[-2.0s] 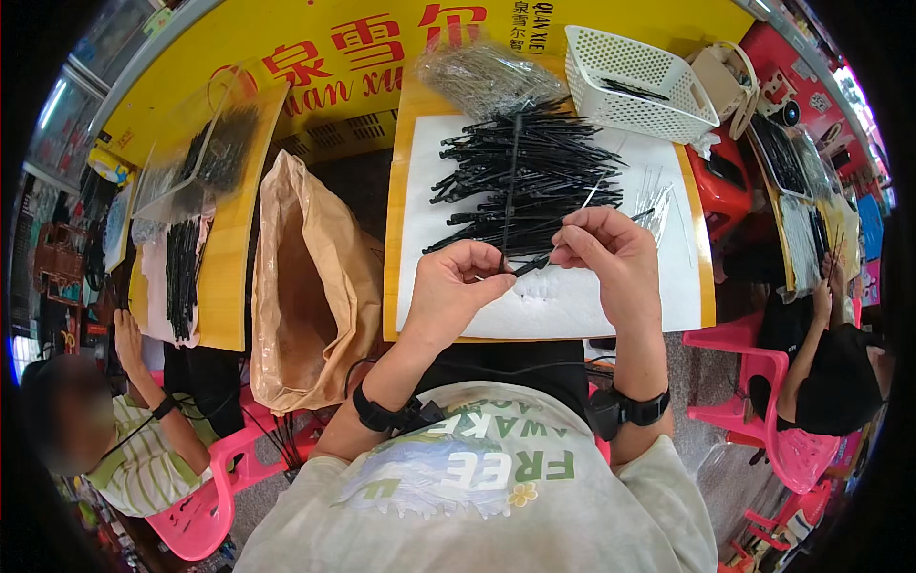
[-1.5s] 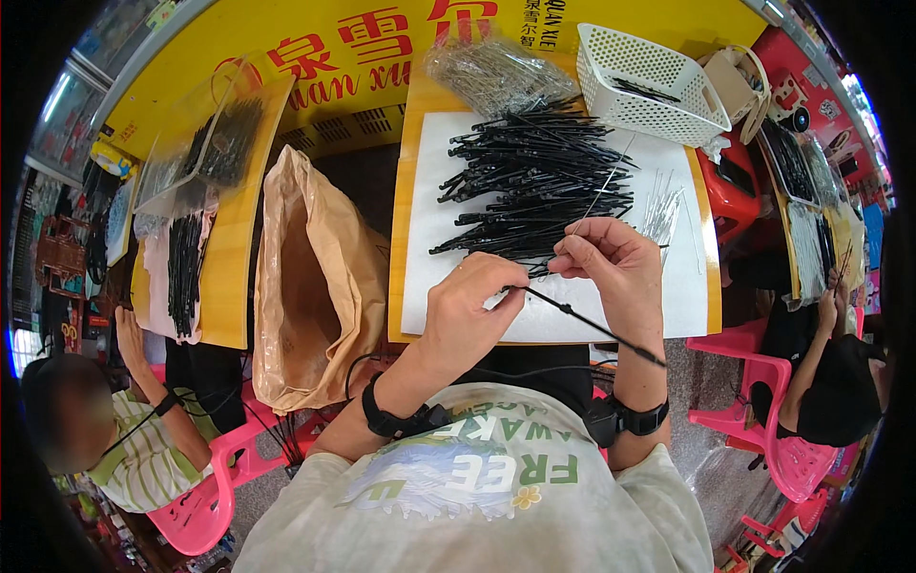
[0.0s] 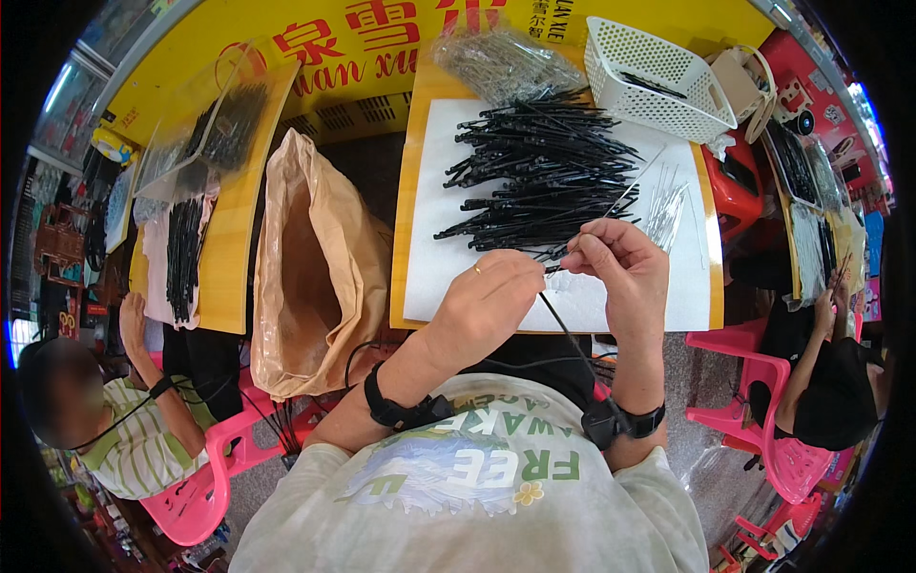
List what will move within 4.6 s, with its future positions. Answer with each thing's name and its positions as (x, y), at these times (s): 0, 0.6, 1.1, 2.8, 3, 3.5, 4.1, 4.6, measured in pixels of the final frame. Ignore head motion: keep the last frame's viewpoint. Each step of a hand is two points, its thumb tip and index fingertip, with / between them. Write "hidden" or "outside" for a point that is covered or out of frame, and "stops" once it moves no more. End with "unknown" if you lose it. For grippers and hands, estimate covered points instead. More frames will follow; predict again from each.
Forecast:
black hinged umbrella rib: (555, 314) (512, 255) (538, 277) (544, 289) (530, 284) (550, 276) (546, 253) (557, 264)
thin silver wire: (627, 191) (605, 193) (590, 185) (568, 262) (625, 227) (610, 245) (631, 284) (619, 290)
left hand: (529, 287)/(538, 281) (528, 280)/(519, 272) (524, 285)/(519, 275) (528, 297)/(528, 284) (529, 290)/(528, 284) (532, 324)/(543, 299) (516, 295)/(521, 286) (533, 284)/(538, 285)
right hand: (583, 237)/(578, 229) (587, 227)/(581, 220) (569, 230)/(563, 224) (578, 252)/(574, 247) (594, 246)/(591, 241) (583, 267)/(581, 266) (568, 303)/(564, 284) (573, 273)/(564, 269)

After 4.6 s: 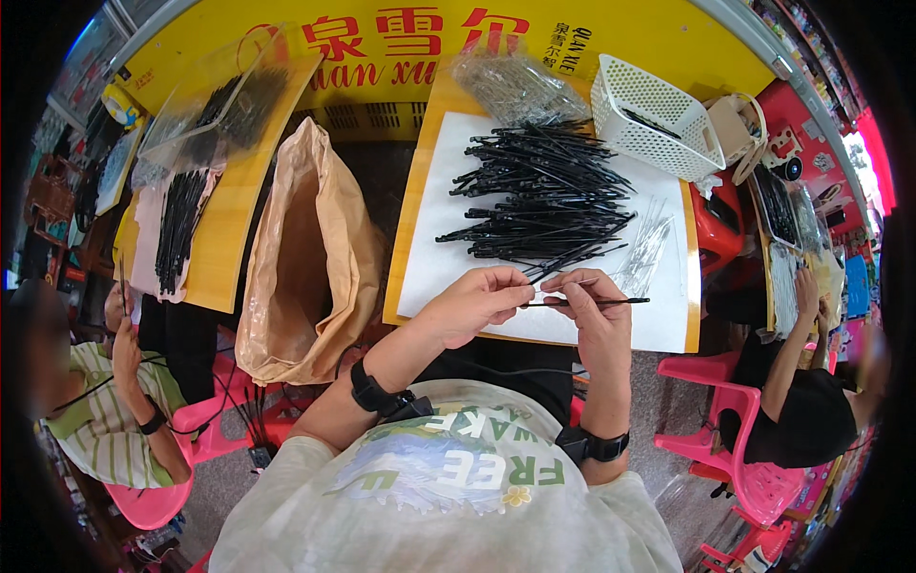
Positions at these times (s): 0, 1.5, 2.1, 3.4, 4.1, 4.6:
black hinged umbrella rib: (552, 274) (553, 273) (529, 249) (558, 268) (666, 98) hidden
thin silver wire: (608, 301) (617, 286) (600, 274) (594, 269) hidden hidden
left hand: (528, 291)/(532, 293) (528, 291)/(531, 299) (523, 275)/(524, 277) (536, 281)/(519, 293) (496, 273)/(498, 277) (488, 267)/(496, 277)
right hand: (567, 282)/(559, 278) (591, 286)/(580, 283) (573, 273)/(567, 269) (561, 274)/(565, 259) (684, 114)/(682, 108) (704, 127)/(704, 132)

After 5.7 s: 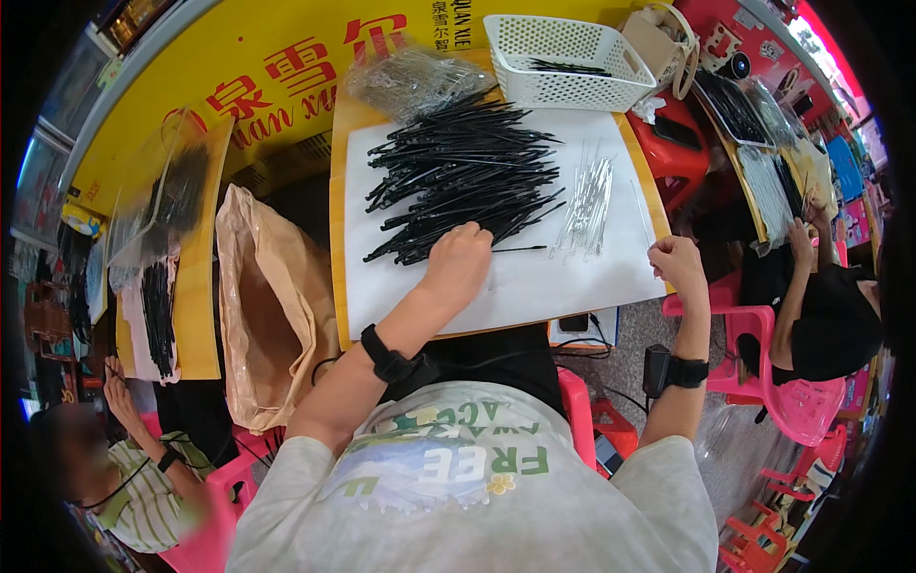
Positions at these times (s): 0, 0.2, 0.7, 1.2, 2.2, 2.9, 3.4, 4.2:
black hinged umbrella rib: (515, 229) (497, 234) (422, 255) (417, 296) (453, 402) (452, 343) (472, 314) (447, 296)
thin silver wire: (647, 222) (638, 212) (521, 214) (530, 247) (523, 274) (550, 262) (546, 256) (522, 271)
left hand: (482, 251)/(483, 241) (468, 252)/(465, 241) (437, 278)/(428, 265) (446, 303)/(429, 297) (447, 349)/(450, 353) (454, 338)/(449, 332) (456, 349)/(457, 332) (446, 337)/(437, 329)
right hand: (653, 252)/(652, 259) (635, 250)/(631, 250) (502, 251)/(498, 249) (500, 272)/(500, 266) (492, 314)/(493, 301) (497, 300)/(494, 291) (492, 311)/(490, 302) (477, 320)/(466, 288)

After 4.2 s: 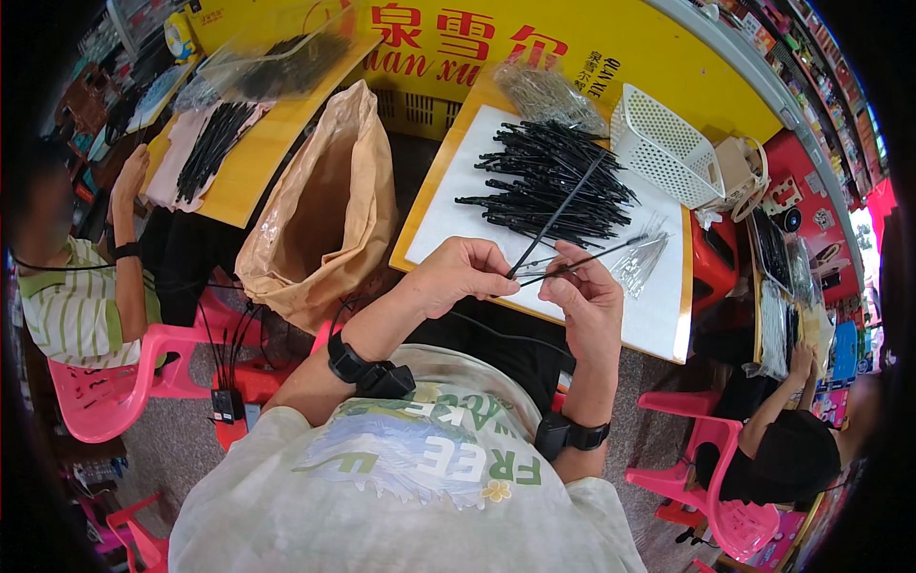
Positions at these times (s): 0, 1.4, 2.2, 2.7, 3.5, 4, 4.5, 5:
black hinged umbrella rib: (544, 241) (572, 251) (676, 219) (657, 163) hidden hidden hidden hidden
thin silver wire: (608, 249) (597, 263) (681, 219) hidden hidden hidden hidden hidden
black hinged umbrella rib: (549, 258) (549, 258) (549, 258) (550, 259) (550, 254) (531, 255) stops
thin silver wire: hidden hidden hidden hidden hidden hidden (630, 234) (621, 260)
left hand: (509, 286)/(504, 276) (535, 270)/(520, 271) (513, 255)/(513, 244) (509, 289)/(509, 272) (496, 265)/(505, 256) (485, 261)/(485, 255) stops
right hand: (555, 274)/(555, 247) (563, 263)/(563, 258) (679, 218)/(673, 219) (673, 160)/(673, 157) (650, 281)/(648, 283) (611, 258)/(623, 260) (622, 262)/(622, 270) (605, 286)/(602, 288)

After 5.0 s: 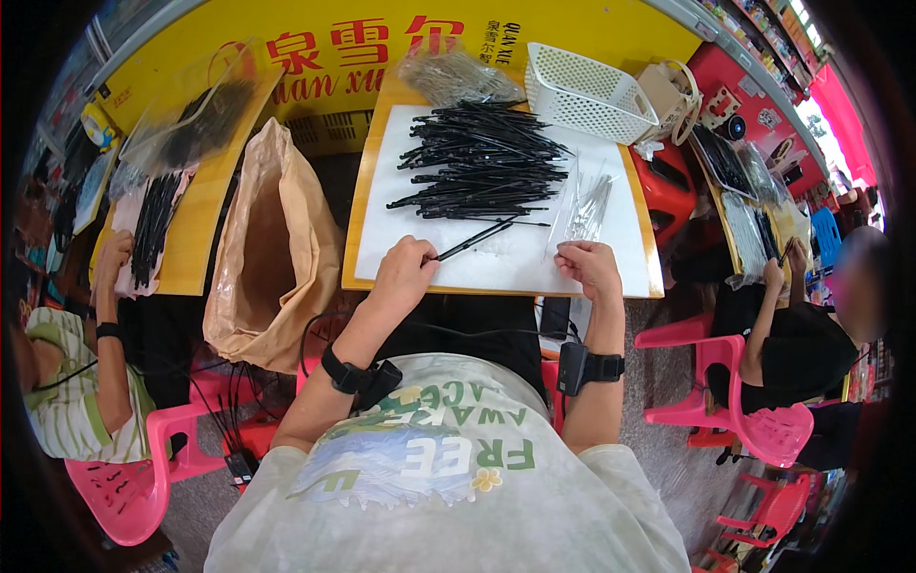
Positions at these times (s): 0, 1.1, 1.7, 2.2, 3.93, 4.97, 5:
black hinged umbrella rib: (474, 239) (480, 245) (447, 249) (493, 276) (496, 254) (492, 234) (492, 234)
thin silver wire: (568, 215) (529, 198) (528, 212) (542, 206) (555, 202) (540, 213) (540, 213)
left hand: (433, 262)/(430, 255) (447, 273)/(448, 261) (446, 265)/(443, 258) (457, 271)/(465, 260) (462, 272)/(466, 260) (455, 274)/(454, 266) (455, 275)/(454, 266)
right hand: (559, 244)/(557, 247) (493, 241)/(489, 238) (502, 232)/(498, 232) (510, 234)/(506, 233) (514, 231)/(509, 228) (502, 254)/(502, 232) (502, 254)/(502, 231)

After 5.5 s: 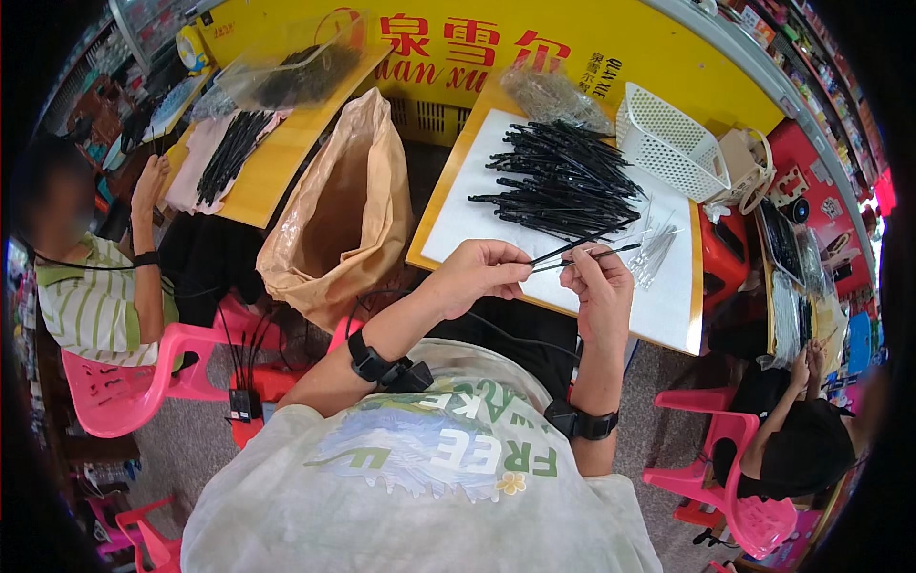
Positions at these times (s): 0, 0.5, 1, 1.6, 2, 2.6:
black hinged umbrella rib: (570, 251) (545, 228) (559, 233) (570, 240) (569, 249) (714, 126)
left hand: (525, 267)/(527, 265) (537, 257)/(529, 263) (539, 253)/(531, 256) (548, 256)/(532, 264) (521, 262)/(514, 283) (509, 233)/(509, 234)
right hand: (579, 251)/(573, 248) (571, 251)/(565, 250) (570, 250)/(564, 246) (571, 249)/(572, 234) (549, 261)/(547, 246) (718, 142)/(722, 134)

